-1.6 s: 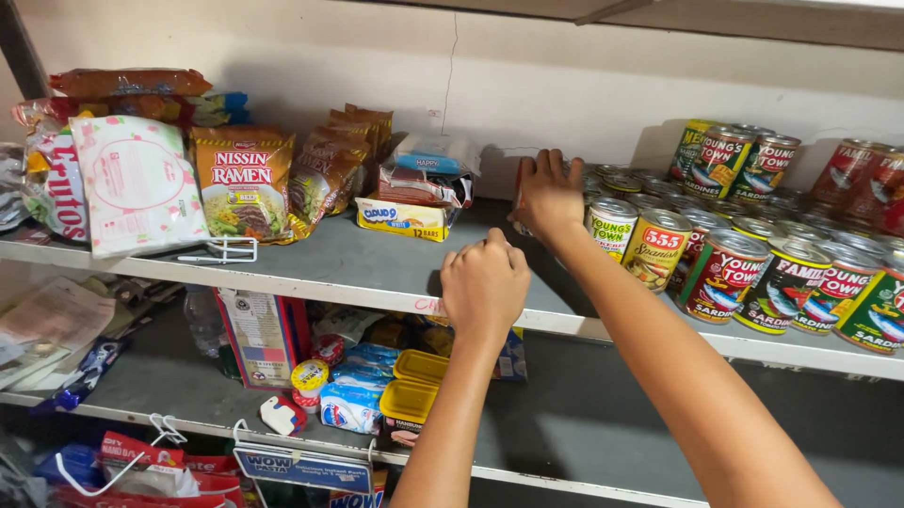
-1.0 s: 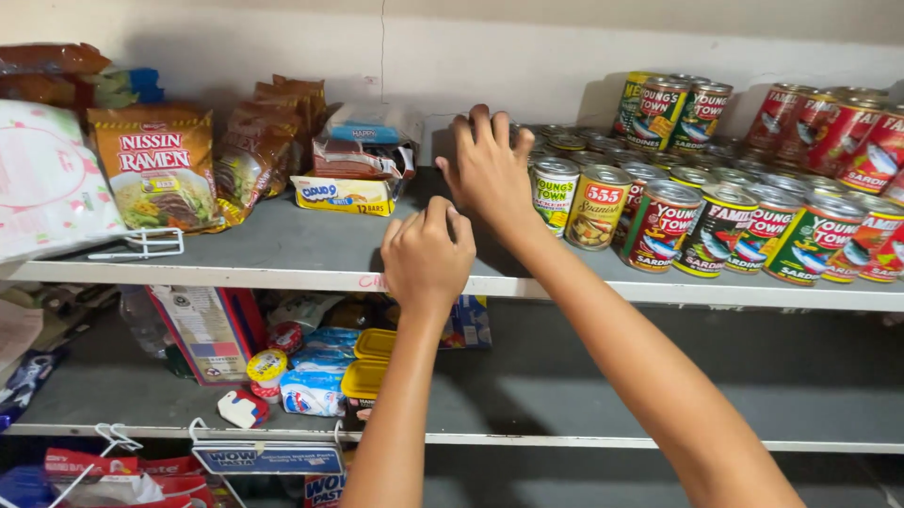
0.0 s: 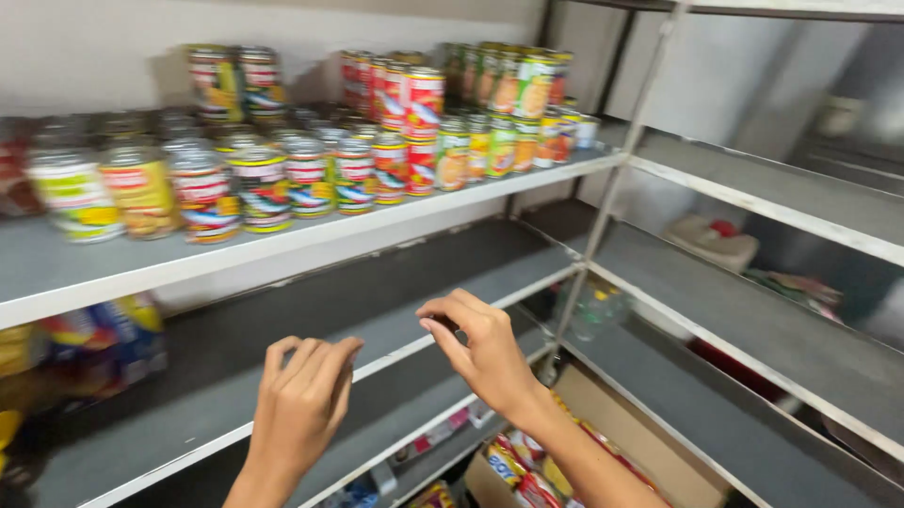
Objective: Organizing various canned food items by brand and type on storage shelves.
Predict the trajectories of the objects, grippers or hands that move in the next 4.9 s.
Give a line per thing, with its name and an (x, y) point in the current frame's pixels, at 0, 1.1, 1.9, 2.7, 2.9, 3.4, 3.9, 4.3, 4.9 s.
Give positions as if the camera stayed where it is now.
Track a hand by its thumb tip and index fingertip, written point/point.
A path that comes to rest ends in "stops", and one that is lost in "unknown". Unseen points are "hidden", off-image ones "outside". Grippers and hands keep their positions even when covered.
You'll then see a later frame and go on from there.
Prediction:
red Uni-Pak squid can: hidden outside outside outside outside outside outside (738, 382) (203, 415)
red Uni-Pak squid can: hidden outside outside outside outside outside outside (803, 369) (331, 326)
left hand: (349, 363)/(353, 337) outside outside outside outside outside outside (730, 361)/(725, 368) (213, 377)/(228, 369)
right hand: (427, 324)/(425, 312) outside outside outside outside outside outside (848, 352)/(786, 342) (341, 306)/(311, 317)

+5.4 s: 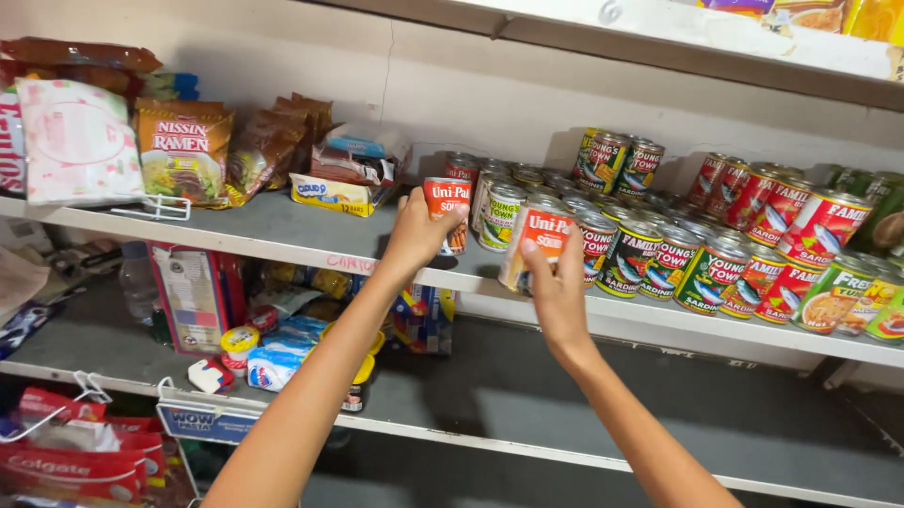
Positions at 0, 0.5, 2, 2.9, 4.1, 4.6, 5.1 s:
red Uni-Pak squid can: (446, 213) (455, 199) (456, 176) (456, 176) hidden hidden hidden
red Uni-Pak squid can: (537, 247) (515, 218) (450, 206) (457, 211) stops
left hand: (466, 210)/(441, 198) (461, 202)/(452, 189) (429, 230)/(425, 226) (445, 292)/(444, 243) outside unknown
right hand: (531, 244)/(545, 221) (492, 223)/(547, 192) (464, 235)/(446, 190) (459, 350)/(469, 285) unknown

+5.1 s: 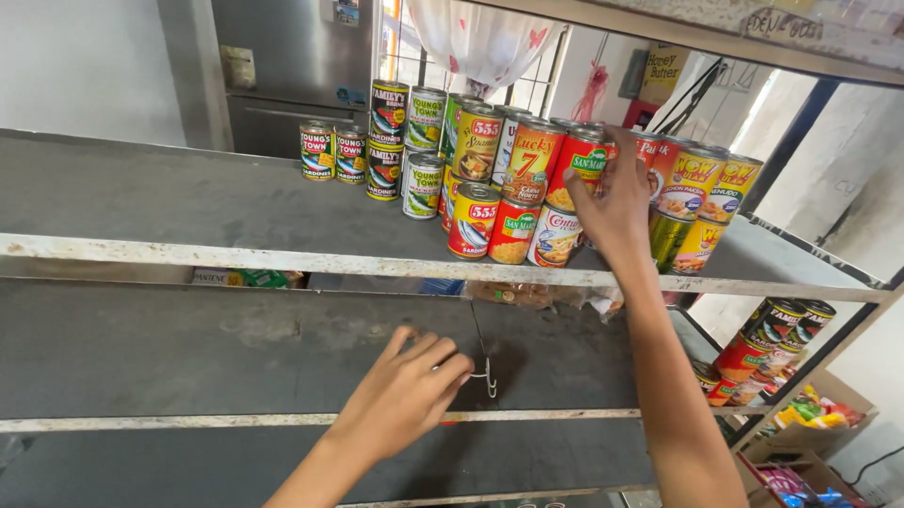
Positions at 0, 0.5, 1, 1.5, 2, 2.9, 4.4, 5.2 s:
red San Marino tuna can: (579, 168) (610, 178) (525, 283) (432, 284) (267, 351) hidden hidden hidden
white Century tuna can: (557, 236) (557, 236) (557, 236) (559, 229) (561, 267) hidden hidden hidden
left hand: (462, 381)/(460, 373) (498, 340)/(503, 316) (547, 308)/(518, 257) (447, 287)/(438, 270) (271, 344)/(298, 347) unknown
right hand: (570, 176)/(610, 127) (593, 184)/(649, 149) (547, 285)/(565, 228) (541, 241)/(584, 198) (559, 273)/(586, 250) unknown

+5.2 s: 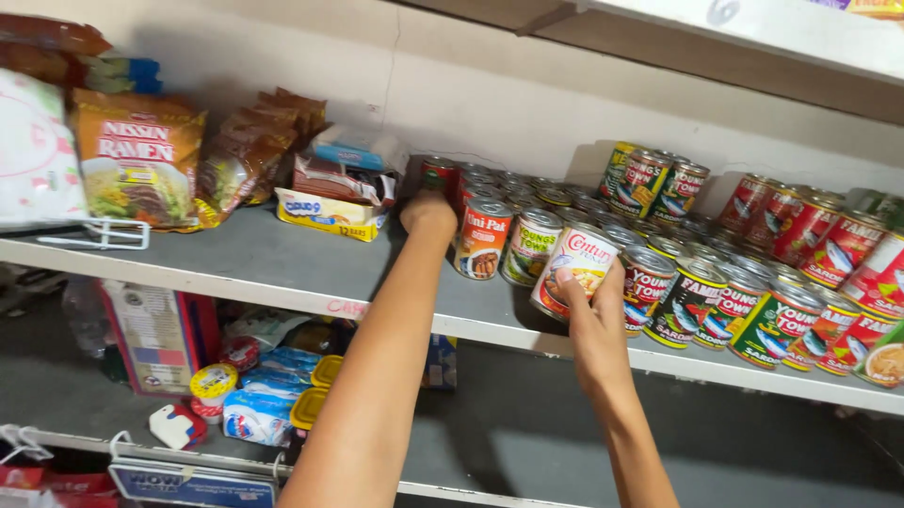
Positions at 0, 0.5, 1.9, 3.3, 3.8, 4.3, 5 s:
white Century tuna can: (573, 271) (474, 273) (456, 199) (424, 199) stops
left hand: (443, 219)/(433, 204) (404, 241)/(395, 241) (387, 253)/(387, 251) outside outside unknown
right hand: (567, 275)/(583, 249) (447, 287)/(502, 234) (439, 234)/(436, 235) outside unknown

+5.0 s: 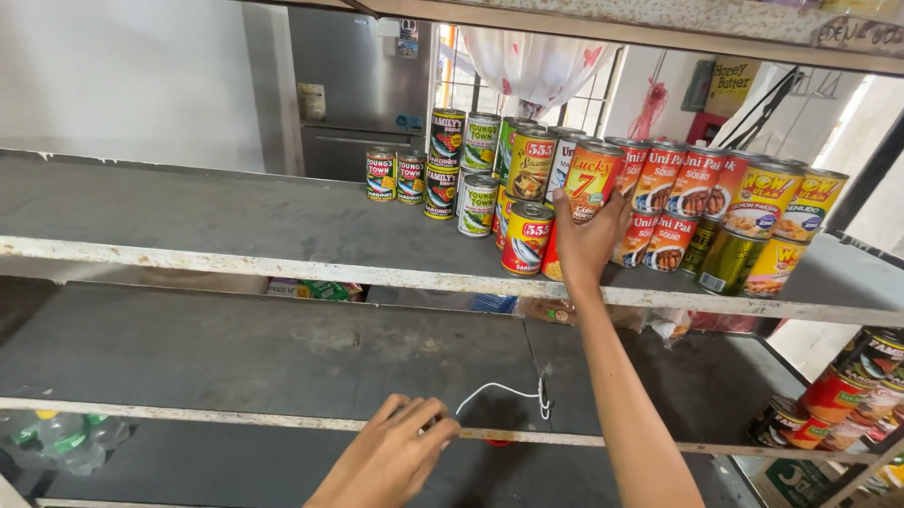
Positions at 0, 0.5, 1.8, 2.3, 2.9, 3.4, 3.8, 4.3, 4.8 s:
orange Lucky 7 can: (589, 181) (651, 205) (182, 422) hidden hidden hidden hidden hidden hidden
yellow and red 555 sardines can: (527, 238) (530, 231) outside hidden hidden hidden hidden hidden hidden
left hand: (439, 452)/(448, 436) (531, 246)/(500, 211) outside unknown
right hand: (558, 193)/(607, 186) (616, 205)/(681, 212) (188, 432)/(243, 359) unknown

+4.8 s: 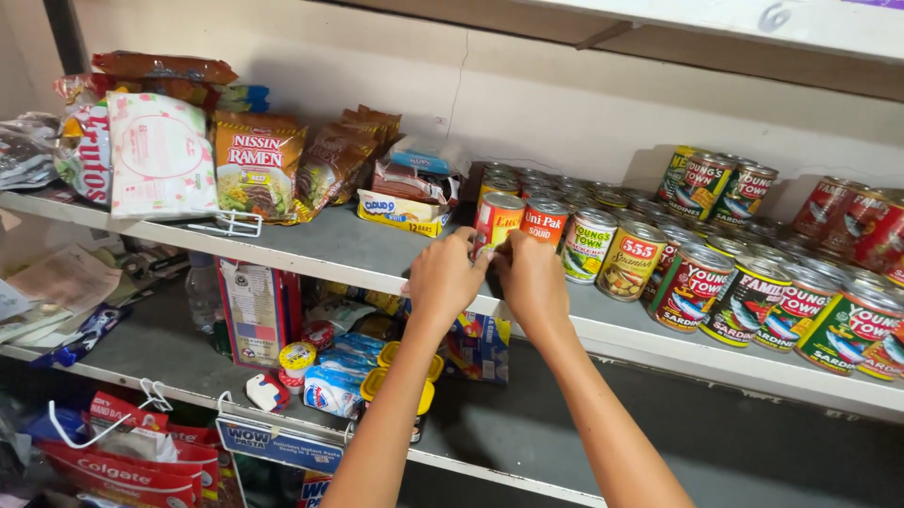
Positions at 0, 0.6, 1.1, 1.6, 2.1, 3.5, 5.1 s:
orange Lucky 7 can: (497, 226) (504, 222) (516, 234) hidden hidden hidden hidden
left hand: (489, 255)/(473, 236) (473, 245)/(474, 239) (480, 357)/(482, 319) outside outside unknown
right hand: (497, 255)/(507, 252) (490, 273)/(495, 265) (520, 430)/(530, 381) outside unknown

